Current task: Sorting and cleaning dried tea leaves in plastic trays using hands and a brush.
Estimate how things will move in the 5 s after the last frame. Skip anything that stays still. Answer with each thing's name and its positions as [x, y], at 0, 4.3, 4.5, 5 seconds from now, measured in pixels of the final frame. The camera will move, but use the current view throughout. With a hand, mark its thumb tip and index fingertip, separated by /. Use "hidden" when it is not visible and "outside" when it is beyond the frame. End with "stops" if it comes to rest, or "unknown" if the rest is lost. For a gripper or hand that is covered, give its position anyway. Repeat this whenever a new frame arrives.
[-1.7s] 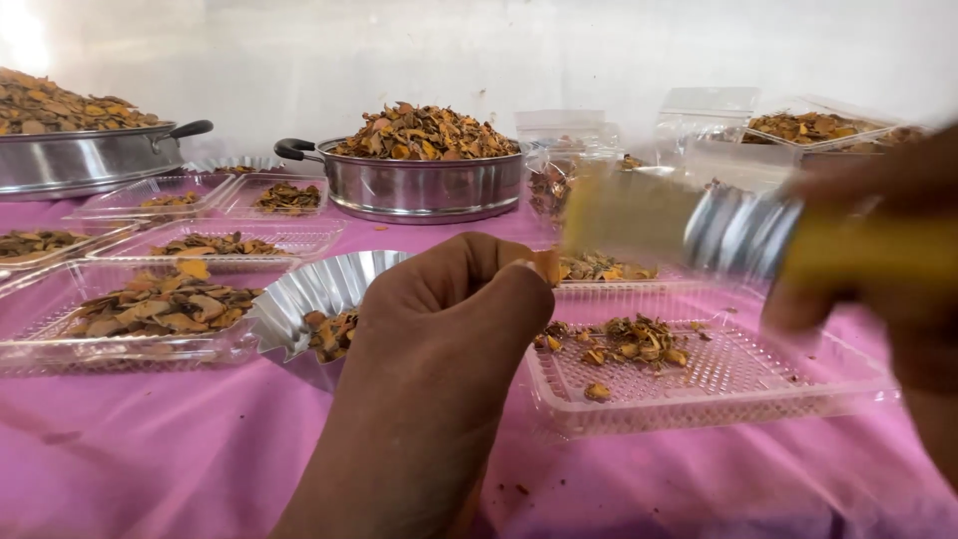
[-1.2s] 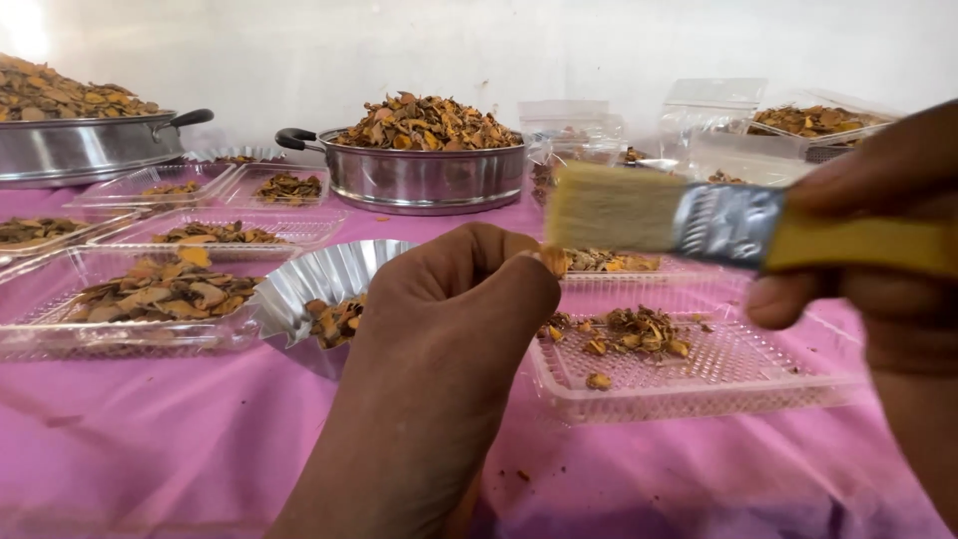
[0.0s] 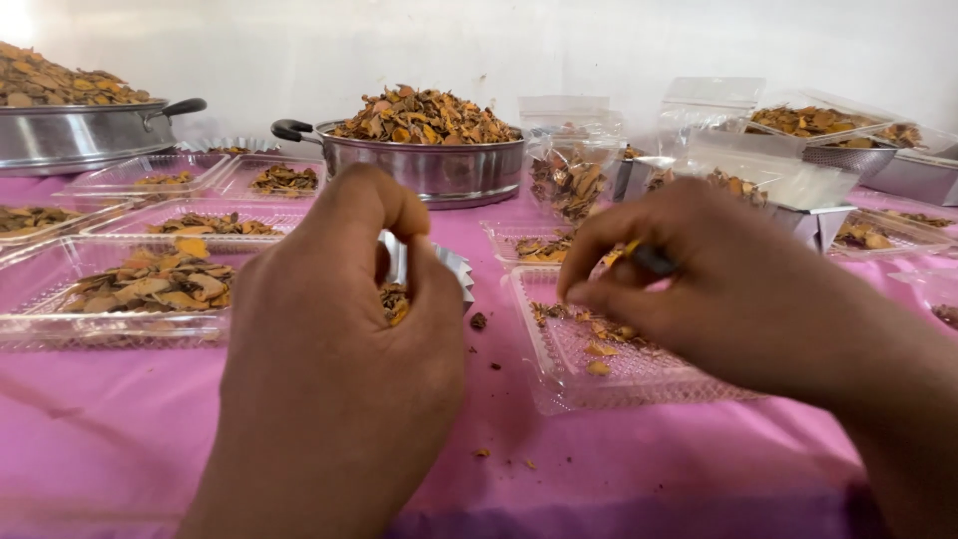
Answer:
yellow-handled brush: [629, 252] [812, 201] [837, 202] [726, 276]
left hand: [451, 249]/[453, 275] [481, 241]/[485, 266] [407, 271]/[396, 279] [415, 279]/[413, 284]
right hand: [573, 282]/[558, 304] [802, 185]/[778, 227] [749, 227]/[712, 226] [667, 338]/[666, 347]

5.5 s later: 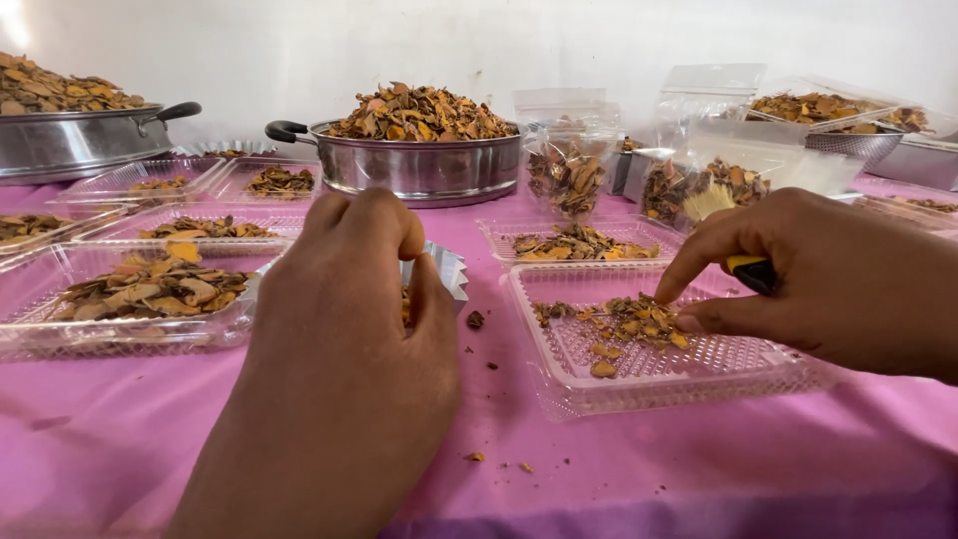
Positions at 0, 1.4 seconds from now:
yellow-handled brush: [735, 252] [755, 197]
left hand: [426, 272]/[421, 282] [539, 259]/[540, 303]
right hand: [668, 320]/[662, 321] [684, 246]/[688, 250]

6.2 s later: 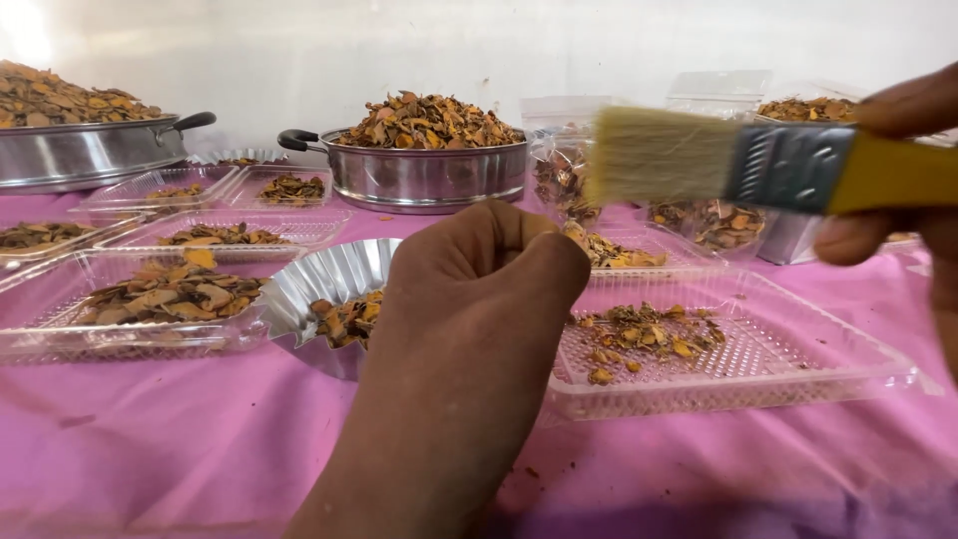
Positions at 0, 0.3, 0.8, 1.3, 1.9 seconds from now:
yellow-handled brush: [838, 169] [804, 217] [850, 206] [777, 251] [727, 254]
left hand: [579, 254]/[542, 297] [460, 210]/[429, 254] [369, 244]/[391, 254] [560, 326]/[552, 354] [571, 310]/[564, 347]
right hand: [949, 210]/[859, 149] [895, 205]/[850, 183] [754, 234]/[709, 247] [692, 310]/[678, 308] [655, 305]/[658, 322]

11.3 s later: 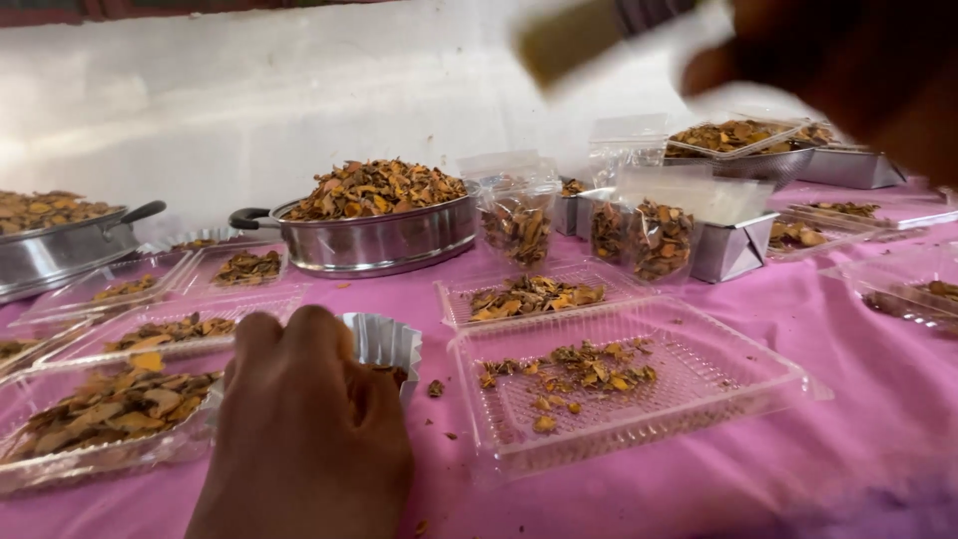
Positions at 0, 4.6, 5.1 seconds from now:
left hand: [366, 375]/[361, 381] [569, 338]/[560, 378] [525, 332]/[498, 370]

